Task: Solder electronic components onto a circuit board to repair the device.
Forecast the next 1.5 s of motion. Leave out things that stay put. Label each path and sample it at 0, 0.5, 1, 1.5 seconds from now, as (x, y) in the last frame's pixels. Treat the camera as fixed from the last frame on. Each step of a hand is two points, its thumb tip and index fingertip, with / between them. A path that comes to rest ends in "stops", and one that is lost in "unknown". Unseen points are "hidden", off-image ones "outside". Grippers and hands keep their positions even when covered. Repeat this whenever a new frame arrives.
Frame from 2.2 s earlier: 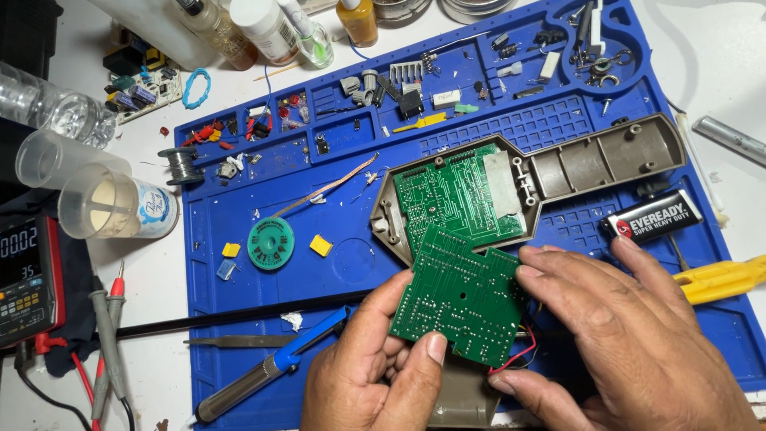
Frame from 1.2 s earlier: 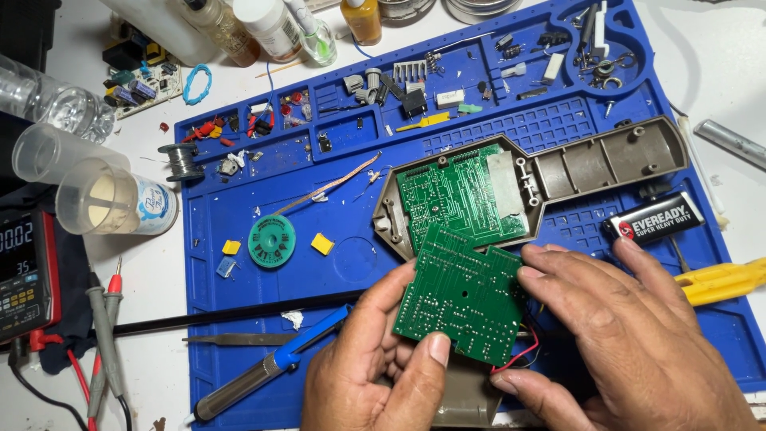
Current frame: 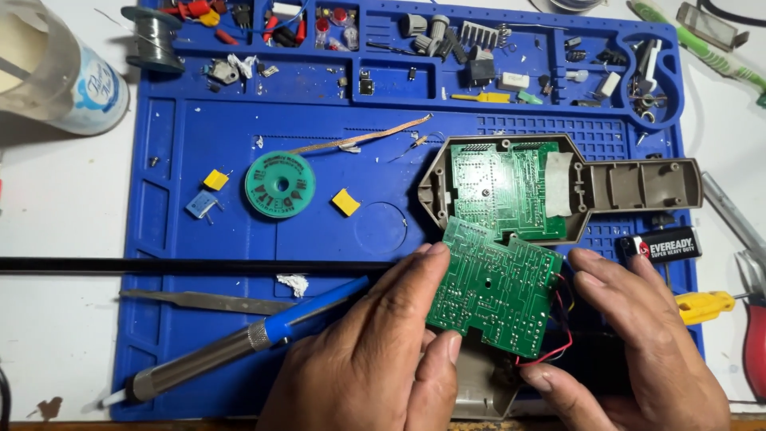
green circuit board with red wires: (493, 287) (520, 264) stops
left hand: (442, 336)/(440, 253) (443, 352)/(460, 318) (488, 348)/(505, 300) (540, 246)/(541, 207)
right hand: (526, 372)/(586, 277) (603, 365)/(635, 297) (735, 338)/(670, 338) outside/(711, 284)

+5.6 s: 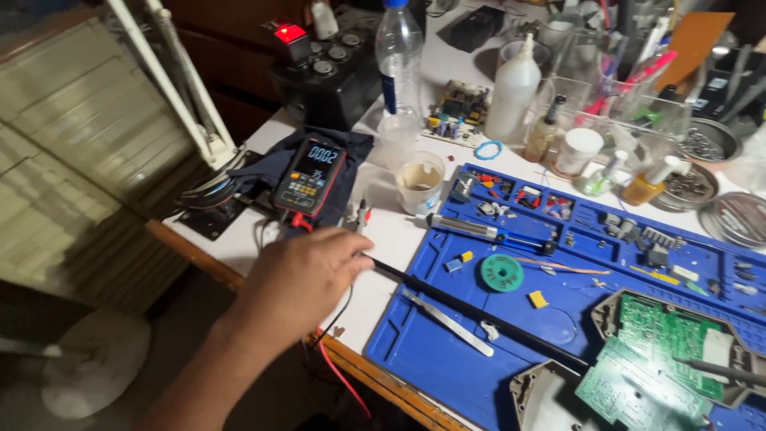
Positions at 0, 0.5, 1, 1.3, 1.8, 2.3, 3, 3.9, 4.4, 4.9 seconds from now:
spool of solder wire: (462, 187) (512, 219) (580, 262) outside outside outside outside hidden hidden hidden
left hand: (368, 262)/(370, 243) (465, 203)/(476, 203) (555, 287)/(572, 255) outside outside outside outside outside outside outside

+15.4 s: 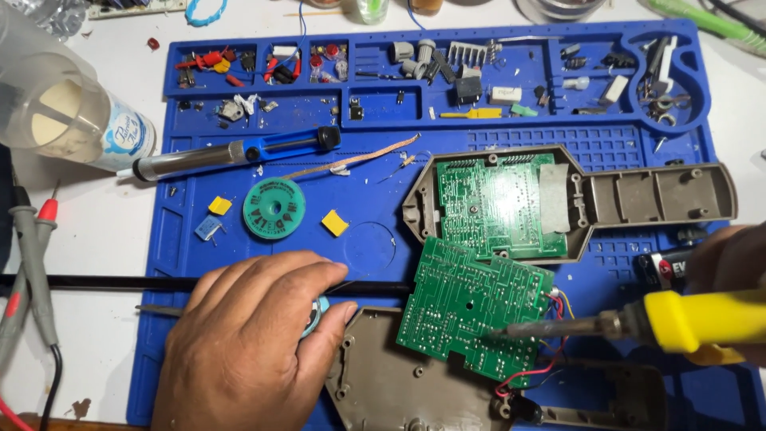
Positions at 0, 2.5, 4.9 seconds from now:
green circuit board with red wires: (475, 309) (463, 336) (463, 336)
yellow and blue soldering iron: (676, 322) (709, 190) hidden
left hand: (348, 303)/(338, 269) (426, 422)/(446, 301) (403, 342)/(419, 256)
right hand: (691, 341)/(712, 320) outside unknown

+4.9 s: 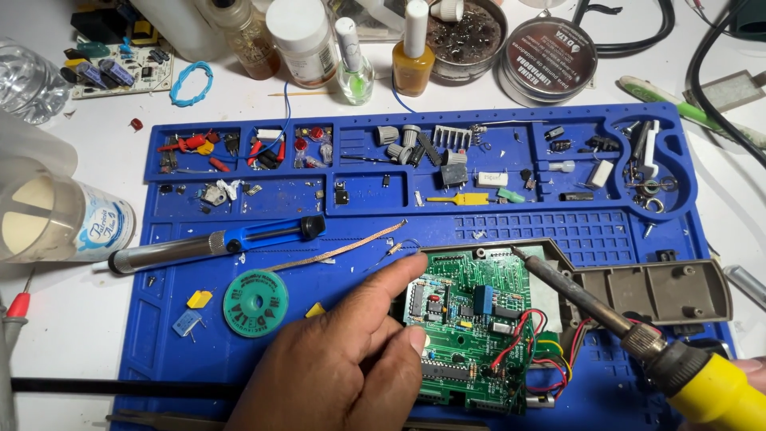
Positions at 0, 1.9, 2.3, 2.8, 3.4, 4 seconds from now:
green circuit board with red wires: (469, 341) (466, 354) (497, 403) (464, 411) (460, 421) (460, 421)
yellow and blue soldering iron: hidden (661, 292) (587, 289) (559, 298) (518, 306) (486, 307)
left hand: (413, 345)/(425, 264) (412, 354)/(430, 286) outside/(468, 390) outside (391, 416)/outside outside

